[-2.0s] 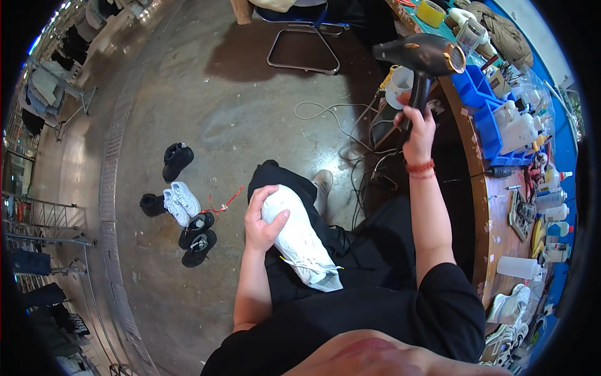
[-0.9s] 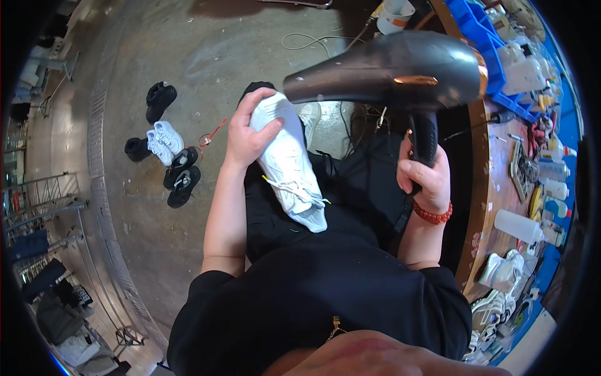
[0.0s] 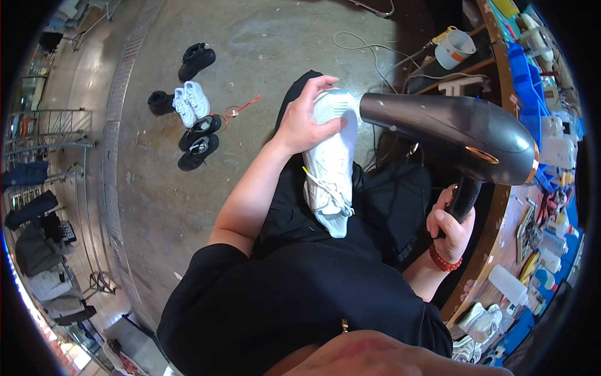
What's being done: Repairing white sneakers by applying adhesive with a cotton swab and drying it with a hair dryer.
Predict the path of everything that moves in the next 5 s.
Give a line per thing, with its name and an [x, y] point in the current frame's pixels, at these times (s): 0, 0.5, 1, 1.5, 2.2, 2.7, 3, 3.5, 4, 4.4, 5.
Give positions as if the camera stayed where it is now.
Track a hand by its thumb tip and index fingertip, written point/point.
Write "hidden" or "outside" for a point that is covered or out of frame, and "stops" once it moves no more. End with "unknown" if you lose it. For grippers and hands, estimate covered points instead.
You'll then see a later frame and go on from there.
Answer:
black hair dryer: [465, 136] [465, 130] [468, 132] [469, 133] [466, 133] [466, 141] [468, 143] [476, 147] [477, 146] [471, 143] [477, 148]
left hand: [342, 122]/[333, 81] [344, 126]/[330, 76] [345, 128]/[324, 67] [340, 127]/[322, 65] [337, 127]/[317, 65] [340, 127]/[317, 64] [340, 131]/[327, 71] [336, 124]/[317, 78] [350, 123]/[318, 80] [350, 121]/[312, 75] [347, 122]/[306, 77]
right hand: [440, 209]/[443, 203] [441, 208]/[446, 193] [443, 209]/[448, 194] [442, 213]/[448, 196] [440, 215]/[444, 198] [440, 219]/[447, 200] [443, 220]/[450, 202] [447, 222]/[457, 204] [448, 221]/[454, 206] [442, 220]/[448, 206] [447, 220]/[454, 204]

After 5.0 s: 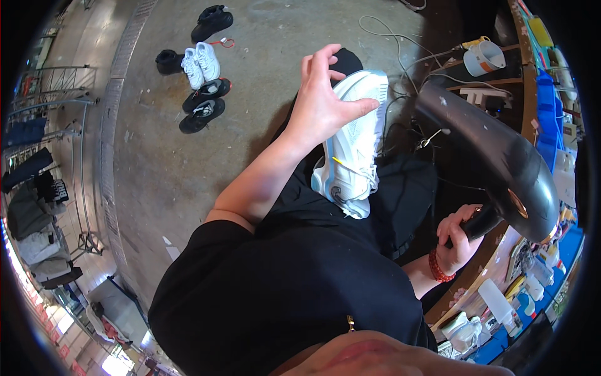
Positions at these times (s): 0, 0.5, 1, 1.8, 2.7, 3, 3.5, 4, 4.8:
black hair dryer: [498, 162] [494, 154] [493, 162] [499, 159] [506, 150] [532, 88] [493, 54] stops
white sneaker: [353, 146] [344, 145] [332, 139] [327, 139] [320, 148] [320, 151] [313, 148] [314, 143] [352, 152]
left hand: [374, 106]/[337, 51] [355, 105]/[350, 71] [306, 35]/[335, 61] [329, 46]/[330, 65] [313, 73]/[305, 78] [315, 79]/[306, 83] [311, 79]/[303, 84] [315, 77]/[308, 82] [371, 86]/[364, 92]
right hand: [457, 226]/[465, 211] [458, 227]/[466, 209] [456, 234]/[466, 217] [493, 245]/[477, 203] [490, 219]/[486, 180] [520, 118]/[514, 114] [491, 60]/[488, 67] [405, 61]/[410, 46] [350, 131]/[373, 95]

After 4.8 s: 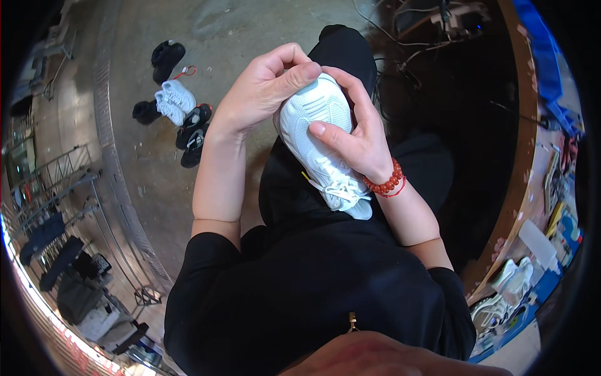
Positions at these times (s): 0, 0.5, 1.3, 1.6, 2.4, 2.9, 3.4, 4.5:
white sneaker: [324, 149] [385, 157] [437, 201] [440, 210] [426, 179] [402, 168] [381, 155] [349, 97]
cotton swab: [545, 148] [545, 148] [545, 148] [545, 148] [506, 160] [450, 174] [453, 122] hidden
left hand: [313, 69]/[312, 77] [409, 91]/[405, 90] [476, 160]/[472, 155] [479, 176]/[476, 172] [461, 136]/[453, 129] [434, 119]/[430, 111] [386, 94]/[385, 88] [339, 26]/[335, 30]
right hand: [312, 129]/[326, 74] [390, 140]/[406, 96] [480, 253]/[489, 252] [541, 173]/[544, 169] [543, 152]/[543, 149] [440, 168]/[458, 159] [468, 122]/[472, 119] [568, 137]/[573, 141]

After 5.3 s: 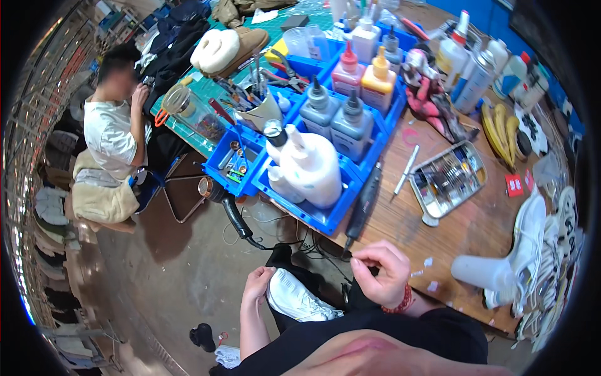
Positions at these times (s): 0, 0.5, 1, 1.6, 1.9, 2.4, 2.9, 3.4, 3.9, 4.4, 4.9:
white sneaker: [299, 300] [306, 286] [305, 290] [308, 300] [310, 303] [320, 295] [322, 276] [319, 270] [319, 277] [301, 315] [290, 366]
left hand: [272, 268]/[273, 273] [292, 257]/[292, 262] [291, 260]/[291, 263] [283, 264]/[292, 262] [282, 266]/[292, 264] [303, 254]/[311, 256] [312, 244]/[318, 250] [310, 240]/[313, 248] [307, 244]/[313, 246] [283, 280]/[292, 275] [274, 349]/[286, 337]
right hand: [357, 260]/[359, 257] [370, 258]/[373, 256] [382, 240]/[383, 244] [369, 225]/[371, 231] [359, 231]/[363, 235] [125, 26]/[137, 23] [251, 52]/[254, 52] [255, 75]/[253, 72] [206, 16]/[213, 12] [77, 309]/[87, 288] [295, 369]/[303, 367]

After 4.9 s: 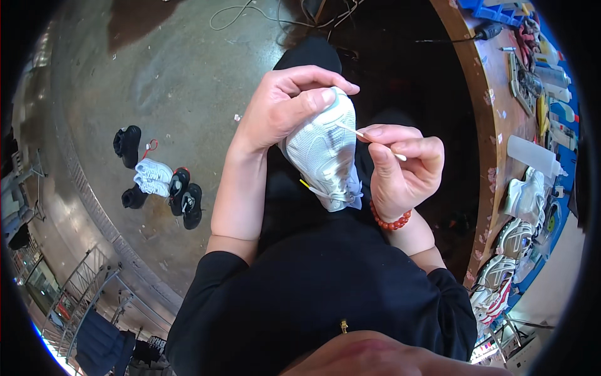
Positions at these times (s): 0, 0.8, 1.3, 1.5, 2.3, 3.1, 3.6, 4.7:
white sneaker: [326, 150] [337, 157] [335, 154] [334, 156] [291, 162] [292, 161] [317, 142] [298, 130]
cotton swab: [372, 140] [370, 149] [414, 132] [425, 119] [327, 125] [329, 119] [366, 97] hidden
left hand: [330, 96]/[346, 89] [349, 111]/[360, 99] [341, 111]/[355, 97] [338, 113]/[351, 97] [249, 118]/[278, 104] [263, 111]/[283, 104] [314, 69]/[330, 69] [285, 87]/[263, 57]
right hand: [367, 147]/[397, 140] [367, 163]/[402, 158] [409, 155]/[433, 158] [432, 137]/[441, 138] [338, 136]/[331, 130] [339, 131]/[330, 128] [366, 111]/[358, 110] [517, 208]/[523, 197]

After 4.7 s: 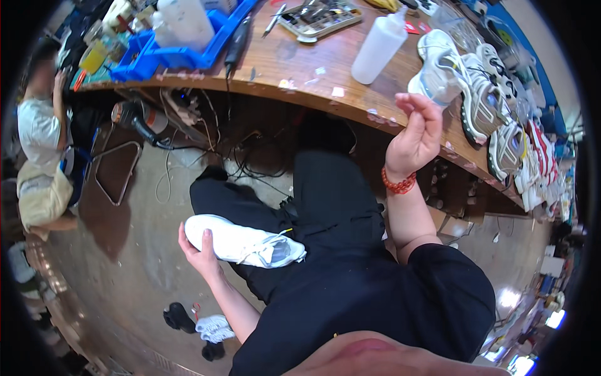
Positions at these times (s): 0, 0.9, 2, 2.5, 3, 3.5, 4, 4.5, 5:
white sneaker: [242, 243] [252, 223] [242, 237] [242, 237] [238, 239] [263, 205] [459, 90] [449, 85] [449, 85]
white sneaker: [438, 69] [466, 81] [240, 217] [203, 273] [210, 292] [223, 282] [249, 243] [250, 247] [255, 248]
translucent squeeze bottle: [379, 48] [379, 48] [379, 48] [379, 48] [379, 48] [379, 48] [379, 48] [379, 48] [273, 121]
left hand: [206, 230]/[183, 224] [228, 215]/[184, 216] [144, 203]/[139, 176] [126, 280]/[123, 262] [136, 297]/[138, 288] [153, 272]/[160, 259] [186, 204]/[195, 200] [185, 210]/[196, 204] [190, 215]/[205, 203]
right hand: [421, 112]/[413, 98] [466, 118]/[483, 124] [331, 280]/[328, 255] [431, 96]/[427, 84] [270, 248]/[246, 212] [313, 244]/[277, 187] [477, 97]/[466, 85] [386, 65]/[407, 42] [286, 153]/[267, 118]

